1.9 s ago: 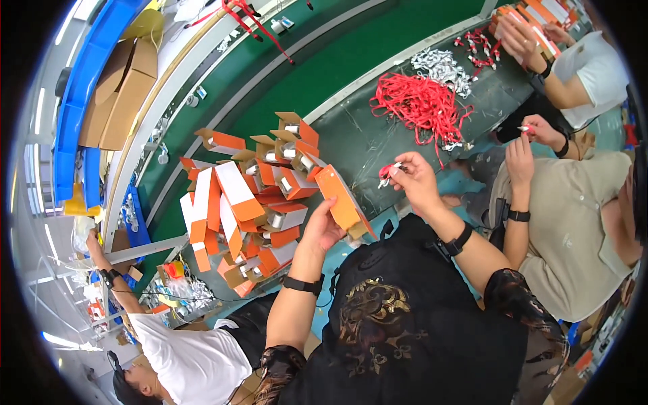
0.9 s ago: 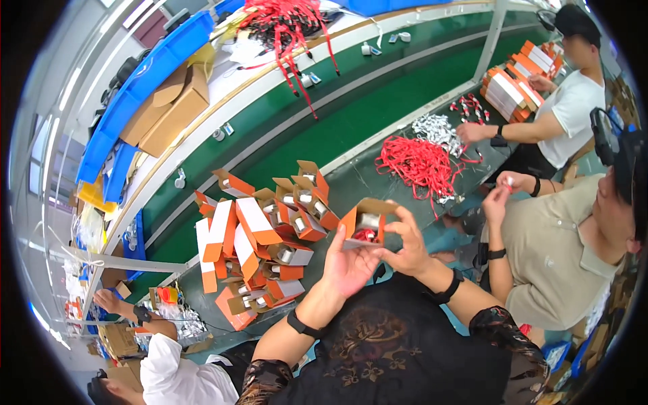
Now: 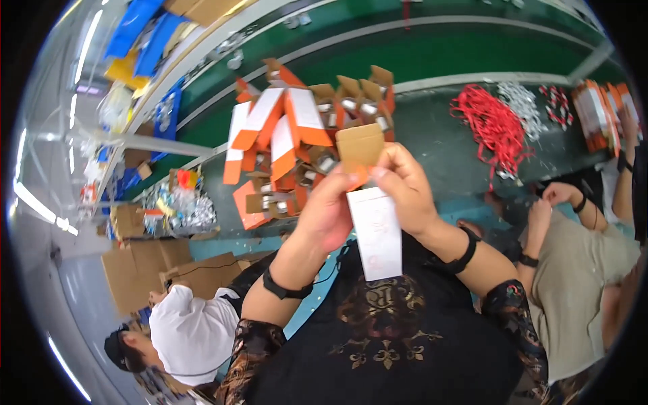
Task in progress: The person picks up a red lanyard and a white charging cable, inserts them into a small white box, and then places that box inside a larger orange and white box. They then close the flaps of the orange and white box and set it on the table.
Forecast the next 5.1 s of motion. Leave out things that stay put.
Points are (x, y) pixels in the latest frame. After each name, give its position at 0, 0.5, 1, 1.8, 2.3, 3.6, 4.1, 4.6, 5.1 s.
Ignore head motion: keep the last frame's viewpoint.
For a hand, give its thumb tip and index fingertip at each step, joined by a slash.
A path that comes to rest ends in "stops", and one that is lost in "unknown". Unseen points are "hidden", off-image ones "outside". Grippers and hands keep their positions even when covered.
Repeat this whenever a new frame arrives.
orange and white box: (373, 218) (370, 232) (369, 234) (212, 233) (238, 210) stops
orange and white box: (280, 206) (280, 206) (280, 206) (280, 206) (280, 206) (283, 208) (257, 246) (254, 260) (301, 242)
red lanyard and white cable bundle: hidden hidden hidden hidden (443, 158) (407, 192) (245, 264) (252, 271) (292, 250)
left hand: (353, 173)/(368, 155) (367, 186)/(375, 172) (387, 215)/(365, 167) (245, 237)/(222, 233) (246, 215)/(238, 217) (320, 209)/(294, 209) (309, 237)/(282, 236) (306, 249)/(280, 245) (329, 240)/(305, 223)
right hand: (377, 170)/(371, 175) (387, 187)/(394, 173) (381, 183)/(370, 172) (397, 181)/(396, 167) (425, 221)/(430, 211) (425, 199)/(426, 193) (296, 249)/(294, 244) (295, 251)/(293, 246) (329, 237)/(318, 221)

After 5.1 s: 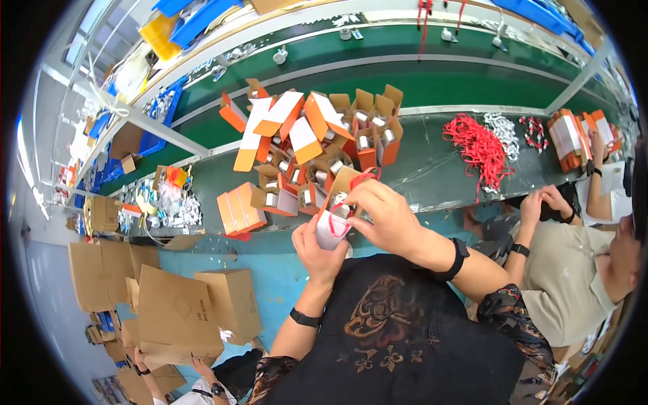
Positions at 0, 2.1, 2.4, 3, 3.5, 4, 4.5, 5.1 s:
orange and white box: (335, 216) (340, 190) (327, 184) (342, 190) (334, 193) (331, 197) (330, 198) (312, 208)
red lanyard and white cable bundle: (342, 211) (355, 189) (326, 188) (338, 182) (327, 191) hidden hidden hidden
left hand: (337, 239)/(316, 218) (340, 217)/(323, 205) (350, 212)/(313, 192) (369, 218)/(327, 186) (362, 216)/(326, 193) (366, 213)/(318, 189) (350, 218)/(313, 181) (340, 224)/(292, 194)
right hand: (351, 223)/(347, 202) (369, 182)/(373, 179) (352, 195)/(354, 173) (352, 198)/(351, 179) (348, 196)/(349, 188) (343, 218)/(344, 196) (348, 197)/(340, 179) (326, 214)/(309, 197)

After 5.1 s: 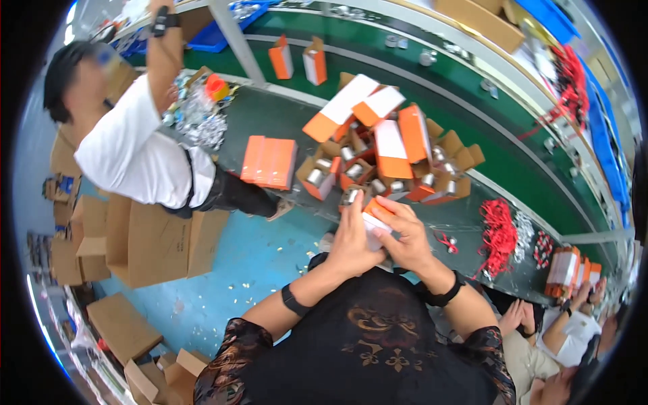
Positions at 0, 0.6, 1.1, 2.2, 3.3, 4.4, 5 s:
orange and white box: (376, 223) (276, 169) (283, 159) stops
orange and white box: (317, 179) (317, 179) (317, 179) (310, 183) (356, 211) (365, 214) (372, 223)
red lanyard and white cable bundle: (447, 243) (447, 243) (447, 243) (420, 243) (377, 281) (372, 218) (379, 223)
left hand: (381, 245)/(357, 193) (280, 181)/(268, 166) (303, 175)/(299, 169) (316, 198)/(299, 184) (357, 233)/(349, 196) (371, 238)/(364, 202) (369, 236)/(362, 203)
right hand: (378, 232)/(375, 209) (385, 233)/(387, 220) (412, 284)/(417, 276) (418, 252)/(422, 245) (395, 287)/(379, 283) (389, 242)/(380, 229) (384, 235)/(392, 215)

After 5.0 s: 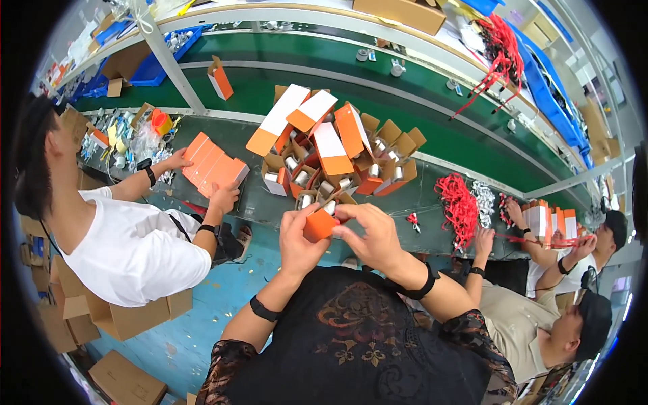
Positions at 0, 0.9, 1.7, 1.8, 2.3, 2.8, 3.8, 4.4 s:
orange and white box: (323, 222) (333, 223) (343, 212) (342, 212) (348, 212) (363, 237) (310, 249) (260, 248)
red lanyard and white cable bundle: (333, 220) (340, 227) (356, 216) (355, 217) (349, 214) hidden hidden hidden
left hand: (327, 236)/(313, 206) (332, 237)/(320, 208) (346, 237)/(333, 197) (345, 236)/(333, 197) (344, 241)/(323, 198) (355, 254)/(352, 210) (310, 244)/(308, 205) (271, 257)/(268, 221)
right hand: (339, 231)/(341, 210) (351, 240)/(349, 221) (371, 206)/(368, 194) (370, 210)/(364, 198) (365, 230)/(368, 204) (369, 240)/(383, 219) (325, 252)/(319, 213) (277, 258)/(259, 231)

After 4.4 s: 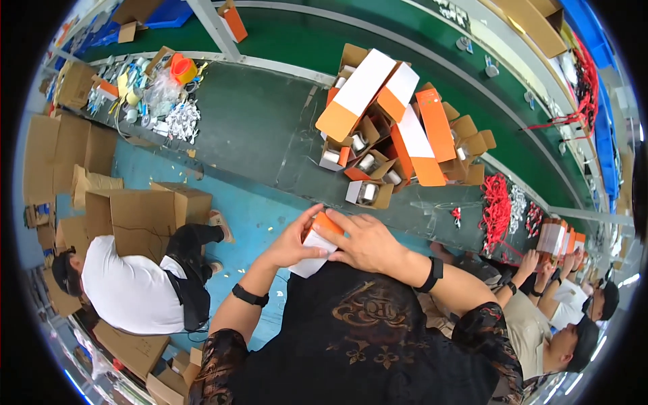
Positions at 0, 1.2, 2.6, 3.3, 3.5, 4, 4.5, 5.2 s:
orange and white box: (316, 244) (268, 155) stops
orange and white box: (368, 193) (368, 193) (419, 209) (437, 221) (448, 221) (469, 255) (468, 259) (430, 239)
red lanyard and white cable bundle: (457, 216) (447, 210) (437, 231) hidden hidden hidden hidden hidden
left hand: (325, 253)/(321, 207) (345, 213)/(330, 180) (406, 210)/(409, 191) (422, 225)/(417, 198) (435, 230)/(424, 196) (447, 240)/(441, 222) (439, 235)/(441, 214) (413, 226)/(399, 200)
right hand: (335, 258)/(319, 229) (441, 214)/(449, 208) (426, 235)/(431, 223) (424, 238)/(445, 224) (429, 236)/(446, 222) (443, 262)/(465, 252) (455, 243)/(465, 228) (403, 232)/(411, 222)

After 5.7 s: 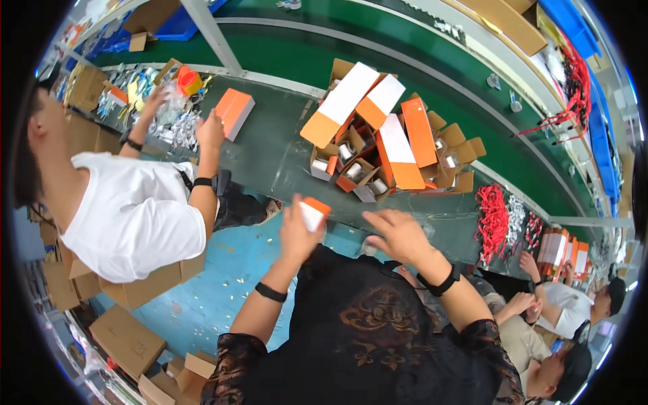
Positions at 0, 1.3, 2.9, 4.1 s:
orange and white box: (313, 214) hidden (301, 180) (301, 180)
orange and white box: (324, 165) (264, 178) (426, 226) (444, 225)
left hand: (318, 227)/(296, 193) (292, 183)/(281, 177) (419, 240)/(414, 207) (433, 245)/(431, 211)
right hand: (372, 242)/(369, 218) (427, 262)/(428, 258) (458, 240)/(464, 239) (467, 226)/(467, 217)

